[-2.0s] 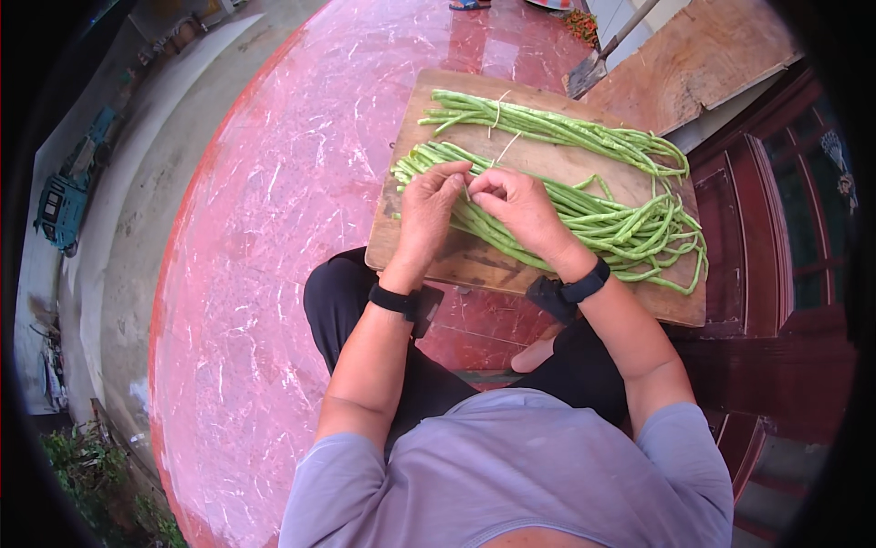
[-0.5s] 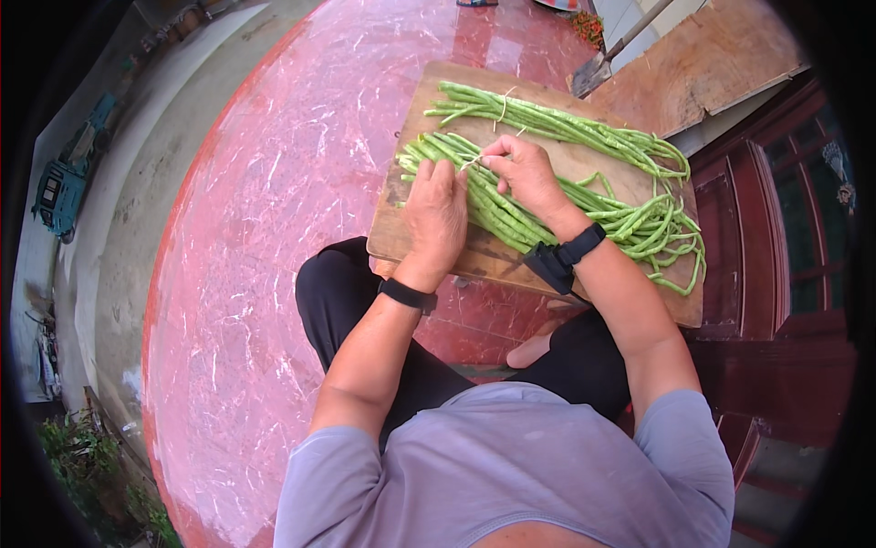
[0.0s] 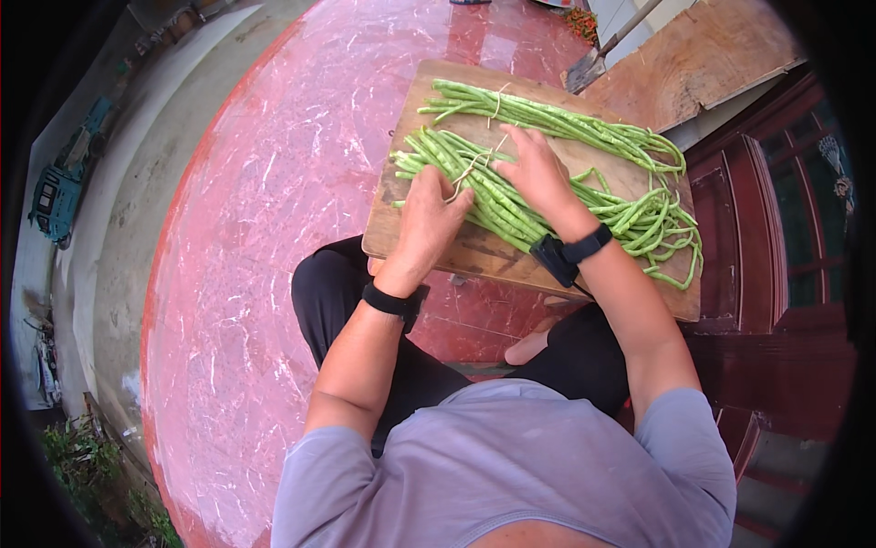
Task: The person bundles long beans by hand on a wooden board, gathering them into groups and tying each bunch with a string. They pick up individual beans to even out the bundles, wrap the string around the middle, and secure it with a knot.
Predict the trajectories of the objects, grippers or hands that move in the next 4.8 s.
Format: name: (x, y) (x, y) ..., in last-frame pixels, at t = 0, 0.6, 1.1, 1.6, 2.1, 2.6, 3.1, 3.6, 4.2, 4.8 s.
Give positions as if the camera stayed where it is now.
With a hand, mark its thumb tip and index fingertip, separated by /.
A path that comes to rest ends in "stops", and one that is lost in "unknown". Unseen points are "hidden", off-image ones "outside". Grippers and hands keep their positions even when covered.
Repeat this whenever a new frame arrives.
bundle of green long beans: (517, 219) (542, 230) (579, 185) (548, 122) (564, 140) (575, 143) (566, 140) stops
bundle of green long beans: (591, 204) (591, 204) (591, 204) (591, 204) (591, 204) (591, 204) (556, 200) (555, 221) (541, 223) (541, 223)
thin pale string: (469, 167) hidden hidden hidden hidden (479, 120) stops
thin pale string: (498, 148) (498, 148) (498, 148) (498, 148) (498, 148) (498, 148) (498, 148) (498, 148) (501, 166) (502, 166)
left hand: (456, 194)/(443, 188) (440, 184)/(469, 164) (499, 154)/(498, 135) (463, 129)/(464, 103) (466, 131)/(486, 107) (461, 125)/(481, 101) (500, 226)/(504, 230) (496, 233)/(503, 234) (495, 176)/(485, 167) (495, 177)/(486, 166)
right hand: (497, 161)/(504, 139) (569, 277)/(585, 231) (614, 212)/(642, 165) (588, 164)/(591, 115) (630, 199)/(638, 146) (668, 177)/(654, 155) (550, 189)/(553, 156) (551, 222)/(547, 192) (506, 167)/(499, 162) (510, 170)/(505, 163)

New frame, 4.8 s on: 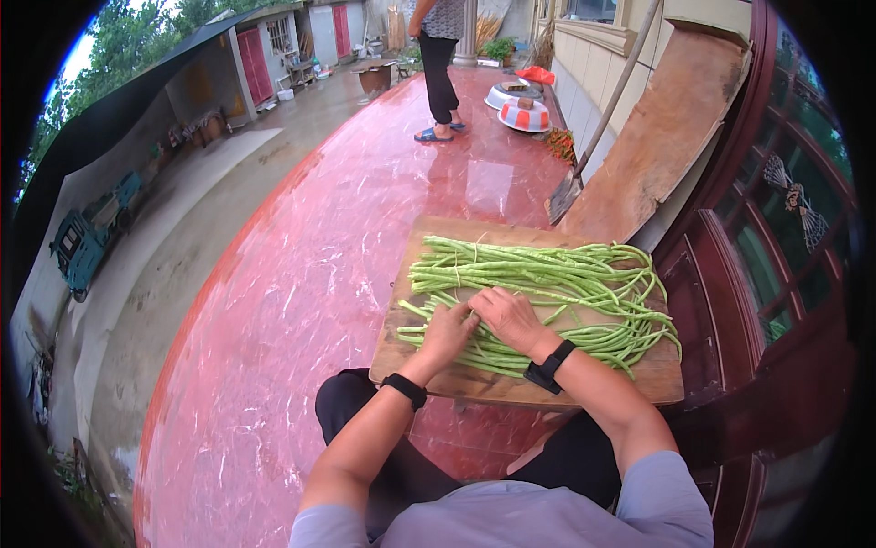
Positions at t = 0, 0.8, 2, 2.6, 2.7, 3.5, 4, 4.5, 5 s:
bundle of green long beans: (506, 349) (506, 349) (506, 349) (506, 349) (506, 349) (506, 349) (506, 349) (492, 336) (510, 341)
thin pale string: (471, 310) (476, 308) (485, 305) (478, 305) (480, 306) (483, 299) (474, 302) (437, 295) (504, 373)
left hand: (476, 316)/(469, 308) (483, 309)/(472, 308) (479, 307)/(471, 315) (476, 304)/(478, 314) (477, 303)/(479, 314) (478, 302)/(471, 307) (479, 303)/(477, 309) (423, 248)/(441, 265) (482, 354)/(491, 368)
right hand: (485, 310)/(479, 305) (480, 295)/(480, 292) (493, 293)/(498, 294) (484, 296)/(480, 295) (484, 299)/(480, 298) (484, 289)/(487, 289) (484, 288)/(485, 284) (509, 335)/(516, 305) (532, 381)/(532, 370)

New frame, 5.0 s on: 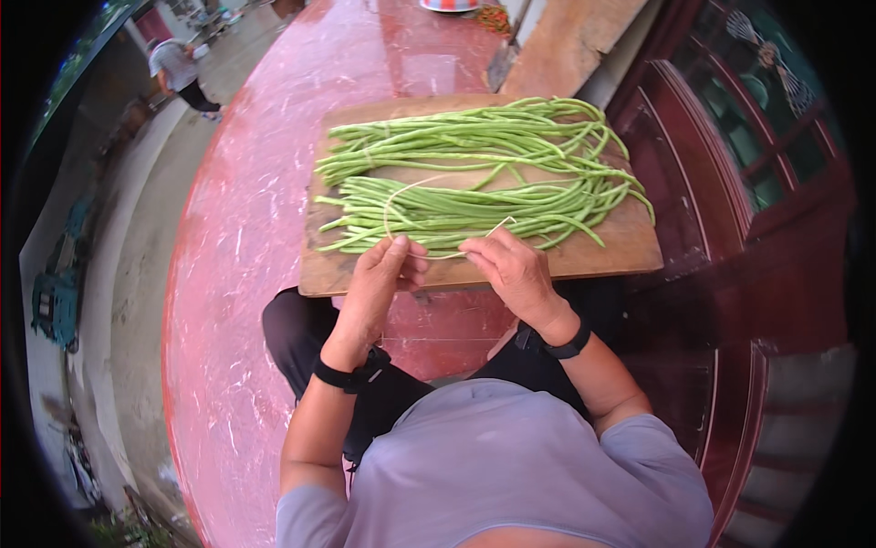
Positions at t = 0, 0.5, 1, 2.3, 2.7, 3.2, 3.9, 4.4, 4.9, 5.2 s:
bundle of green long beans: (458, 212) (458, 212) (458, 212) (463, 222) (448, 222) (459, 228) (458, 228) (460, 231) (446, 236) (443, 237)
thin pale string: (418, 252) (612, 205) (552, 218) stops
left hand: (404, 236)/(421, 250) (418, 226)/(419, 223) (483, 276)/(491, 282) (340, 200)/(375, 179) (345, 213)/(376, 207) (356, 208)/(383, 204) (362, 193)/(387, 175) (375, 199)/(388, 185) (351, 195)/(381, 178) (358, 196)/(393, 180)
right hand: (474, 257)/(469, 244) (622, 228)/(625, 230) (555, 209)/(555, 193) (439, 250)/(436, 236) (432, 217)/(432, 198) (434, 198)/(435, 176) (446, 232)/(435, 207) (446, 202)/(439, 179) (401, 228)/(398, 210) (406, 225)/(405, 216)

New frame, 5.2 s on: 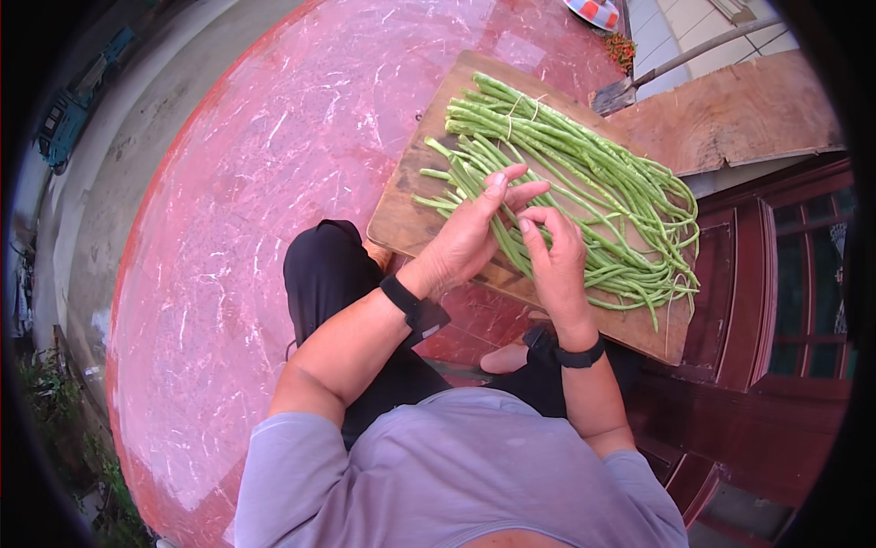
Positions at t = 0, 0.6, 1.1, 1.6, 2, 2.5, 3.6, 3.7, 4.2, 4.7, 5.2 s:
bundle of green long beans: (520, 238) (532, 246) (528, 247) (528, 239) (538, 233) (541, 235) (537, 238) (536, 238) (530, 238) stops
left hand: (499, 168)/(529, 168) (515, 178)/(546, 186) (512, 178)/(551, 189) (490, 171)/(533, 203) (435, 133)/(452, 166) (447, 136)/(460, 159) (493, 153)/(525, 152) (493, 154)/(526, 151) (489, 159)/(526, 169) (424, 139)/(442, 156) (433, 141)/(463, 145)
right hand: (522, 222)/(525, 212) (512, 229)/(512, 213) (514, 235)/(516, 220) (508, 248)/(517, 225) (601, 236)/(610, 229) (697, 258)/(704, 239) (560, 242)/(562, 227) (553, 245)/(555, 229) (534, 257)/(534, 241) (674, 257)/(679, 248) (577, 221)/(576, 205)

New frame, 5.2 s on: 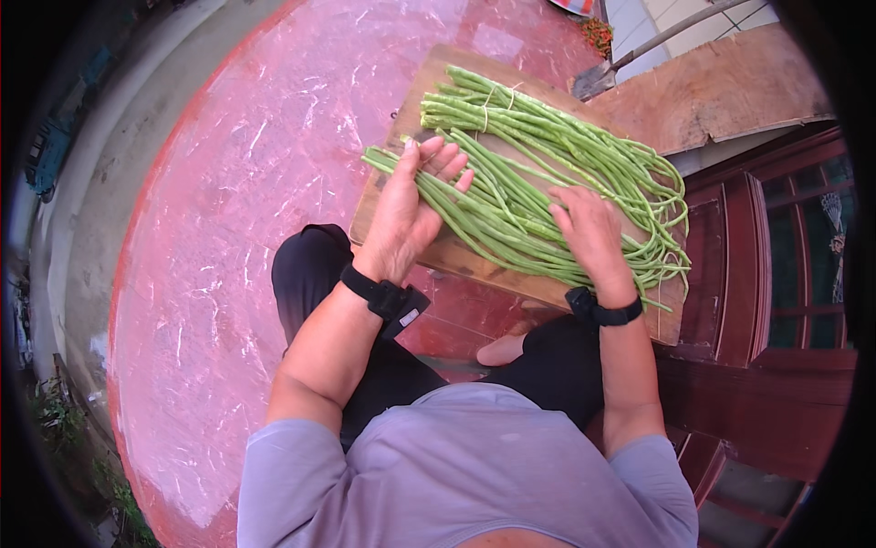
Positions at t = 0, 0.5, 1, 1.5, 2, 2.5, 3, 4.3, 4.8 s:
left hand: (408, 138)/(439, 139) (430, 135)/(457, 138) (435, 130)/(470, 127) (425, 151)/(442, 164) (418, 161)/(438, 177) (431, 162)/(453, 171) (432, 143)/(456, 137) (415, 134)/(427, 154) (420, 141)/(415, 170)
right hand: (560, 208)/(559, 191) (556, 207)/(557, 190) (531, 226)/(528, 208) (537, 191)/(545, 165) (504, 198)/(506, 182) (518, 187)/(521, 178) (511, 211)/(522, 205) (614, 218)/(621, 212) (627, 244)/(620, 220)

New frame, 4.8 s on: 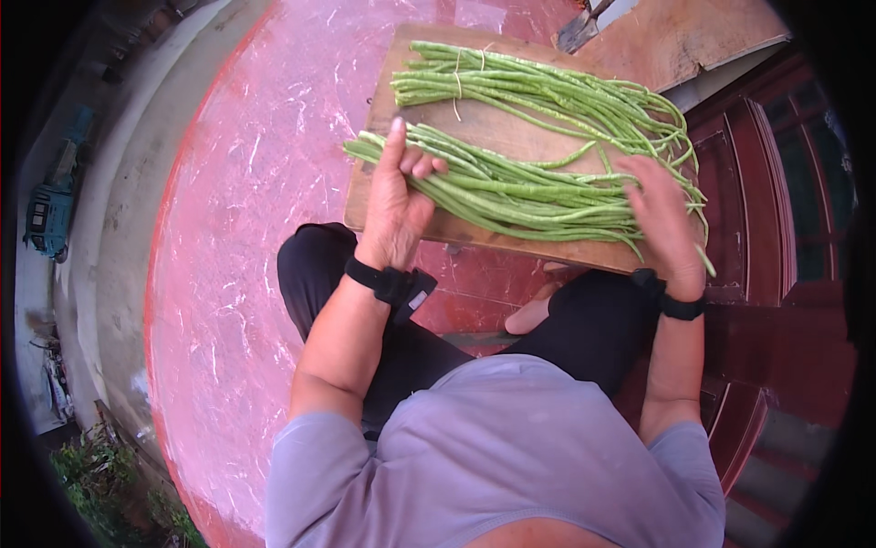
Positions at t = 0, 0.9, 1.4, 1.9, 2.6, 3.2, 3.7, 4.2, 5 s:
bundle of green long beans: (509, 195) (485, 196) (501, 197) (518, 201) (495, 200) (490, 202) (477, 182) (535, 205) (527, 189)
left hand: (397, 120)/(398, 148) (405, 121)/(428, 112) (421, 125)/(438, 142) (425, 127)/(442, 136) (429, 123)/(447, 109) (429, 122)/(444, 115) (409, 121)/(430, 122) (464, 134)/(478, 153) (413, 124)/(423, 147)
right hand: (634, 186)/(623, 162) (485, 160)/(484, 146) (504, 160)/(505, 143) (524, 139)/(524, 133) (482, 164)/(486, 153) (496, 160)/(498, 157) (463, 196)/(476, 140) (487, 199)/(483, 159) (683, 189)/(677, 167)

